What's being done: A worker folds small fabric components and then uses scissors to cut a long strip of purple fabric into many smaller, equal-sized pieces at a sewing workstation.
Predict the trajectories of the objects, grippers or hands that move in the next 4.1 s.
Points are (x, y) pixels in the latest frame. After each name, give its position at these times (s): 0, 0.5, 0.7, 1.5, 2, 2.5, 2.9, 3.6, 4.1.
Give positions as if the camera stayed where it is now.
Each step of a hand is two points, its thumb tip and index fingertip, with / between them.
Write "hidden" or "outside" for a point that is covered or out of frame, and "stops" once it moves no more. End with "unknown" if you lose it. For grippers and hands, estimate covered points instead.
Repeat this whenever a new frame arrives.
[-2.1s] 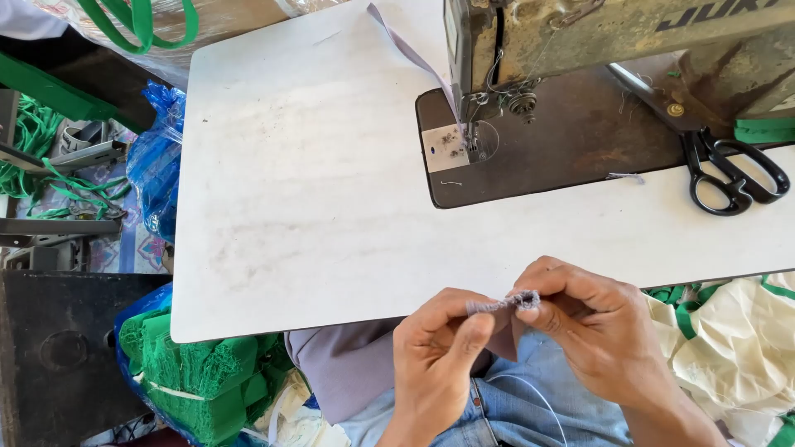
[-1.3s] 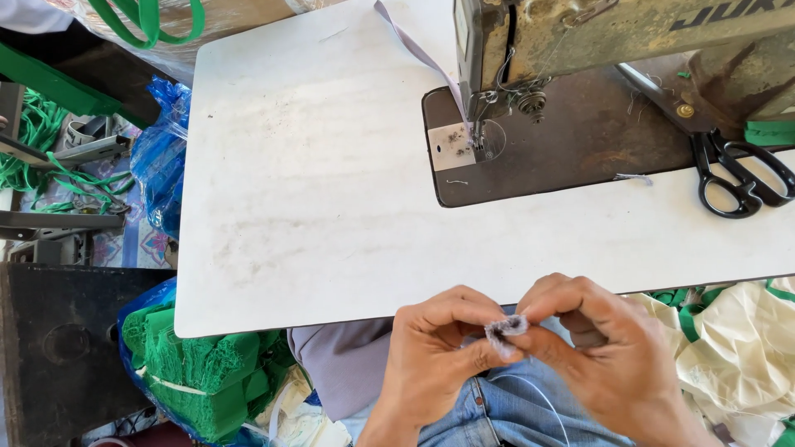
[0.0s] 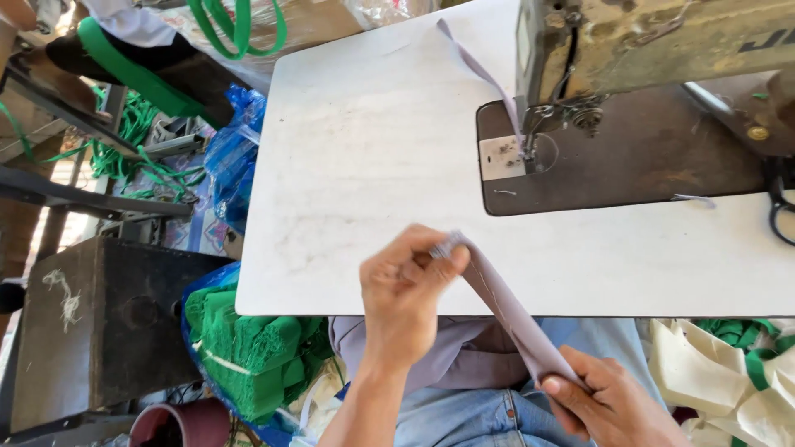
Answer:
wide purple fabric strip: (517, 320) (535, 317) (537, 316) (555, 322) (554, 317) (549, 319) (548, 317) (544, 330) (548, 315)
left hand: (465, 253)/(464, 246) (530, 305)/(527, 293) (527, 304)/(521, 303) (527, 314)/(528, 318) (522, 312)/(527, 312) (512, 310)/(525, 309) (514, 304)/(521, 307) (494, 324)/(514, 327) (521, 316)/(528, 308)
right hand: (542, 377)/(562, 410) (561, 310)/(519, 289) (538, 333)/(519, 300) (539, 326)/(532, 334) (541, 320)/(530, 327) (562, 322)/(533, 312) (557, 323)/(539, 321) (565, 333)/(536, 324) (553, 321)/(546, 313)

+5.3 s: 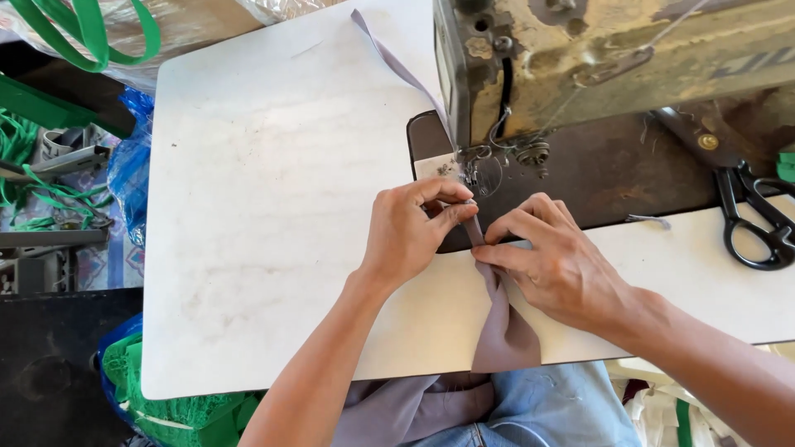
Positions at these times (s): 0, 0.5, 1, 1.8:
wide purple fabric strip: (494, 292) (459, 301) (410, 269) (407, 326)
left hand: (474, 209)/(467, 206) (391, 235)/(408, 208) (371, 220)/(360, 197) (407, 357)/(412, 363)
right hand: (517, 244)/(477, 255) (472, 290)/(479, 237) unknown

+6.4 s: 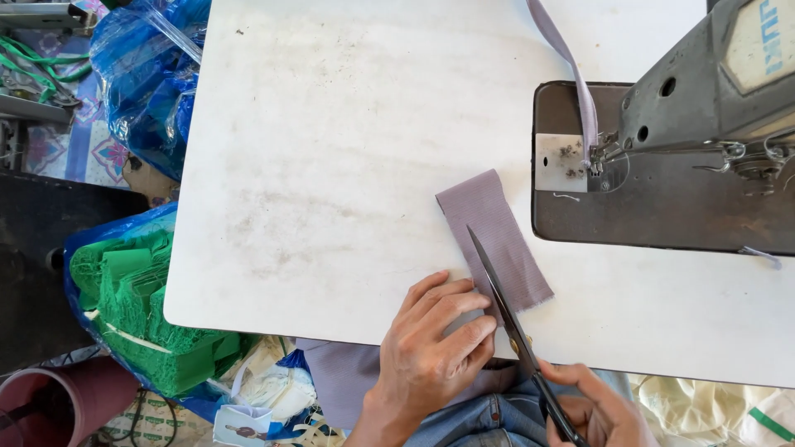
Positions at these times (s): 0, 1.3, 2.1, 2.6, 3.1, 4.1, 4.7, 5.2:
wide purple fabric strip: (494, 242) (491, 217) (555, 297) (703, 441) outside outside (620, 405) (652, 406)
black tailor's scissors: (530, 364) (521, 296) outside outside stops
thin purple fabric offcut: hidden (460, 259) outside stops
left hand: (489, 316)/(490, 327) (484, 323)/(479, 332) (585, 375)/(580, 361) outside outside outside (681, 434)/(669, 412) outside
right hand: (539, 414)/(529, 367) (540, 358)/(537, 302) outside outside/(723, 446) outside outside (601, 429)/(594, 440) (657, 427)/(628, 391)

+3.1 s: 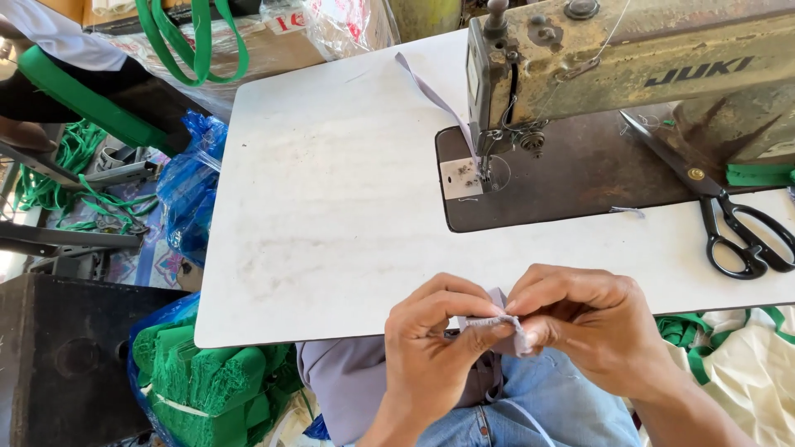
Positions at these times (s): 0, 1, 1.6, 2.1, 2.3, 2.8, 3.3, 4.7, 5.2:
wide purple fabric strip: (497, 328) (511, 344) (478, 312) (484, 299) (489, 312) (499, 317) (498, 309) (504, 308) (491, 298)
left hand: (512, 324)/(501, 312) (519, 363)/(511, 337) (435, 274)/(430, 265) (481, 301)/(473, 294) (467, 301)/(461, 295) (473, 320)/(483, 317) (475, 304)/(486, 302) (466, 288)/(481, 288) (476, 265)/(483, 270)
right hand: (521, 338)/(508, 317) (517, 349)/(526, 352) (494, 350)/(499, 366) (485, 310)/(474, 298) (476, 323)/(478, 324) (480, 325)/(481, 336) (497, 307)/(486, 322) (492, 316)/(496, 298) (495, 297)/(489, 309)

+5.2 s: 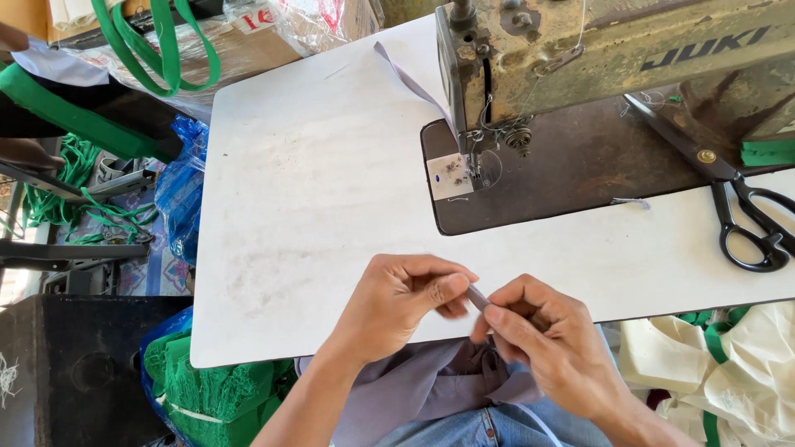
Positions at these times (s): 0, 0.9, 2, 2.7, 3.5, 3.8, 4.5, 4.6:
wide purple fabric strip: (487, 310) (495, 260) (495, 248) (489, 245) (490, 246) (491, 244) (494, 264) (499, 263)
left hand: (465, 280)/(475, 283) (486, 182)/(478, 182) (460, 189)/(469, 180) (463, 197)/(468, 170) (468, 202)/(474, 173) (469, 201)/(474, 170) (466, 210)/(472, 172) (488, 245)/(467, 200)
right hand: (490, 310)/(485, 322) (492, 215)/(489, 220) (503, 224)/(483, 220) (500, 209)/(478, 202) (501, 221)/(483, 212) (508, 213)/(484, 208) (508, 198)/(480, 198) (518, 209)/(483, 193)

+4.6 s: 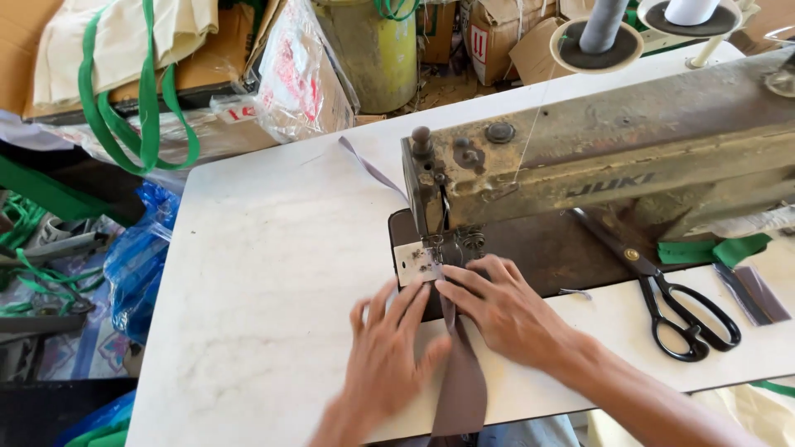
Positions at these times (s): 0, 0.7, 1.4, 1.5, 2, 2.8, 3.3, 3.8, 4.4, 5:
wide purple fabric strip: (457, 354) (457, 366) (463, 382) (463, 389) (459, 382) (456, 381) (455, 383) (456, 382) (455, 378) (456, 374)
left hand: (446, 337)/(426, 289) (466, 423)/(452, 432) outside outside outside outside outside outside outside outside
right hand: (473, 300)/(441, 284) (496, 406)/(498, 355) outside outside outside outside outside outside outside outside

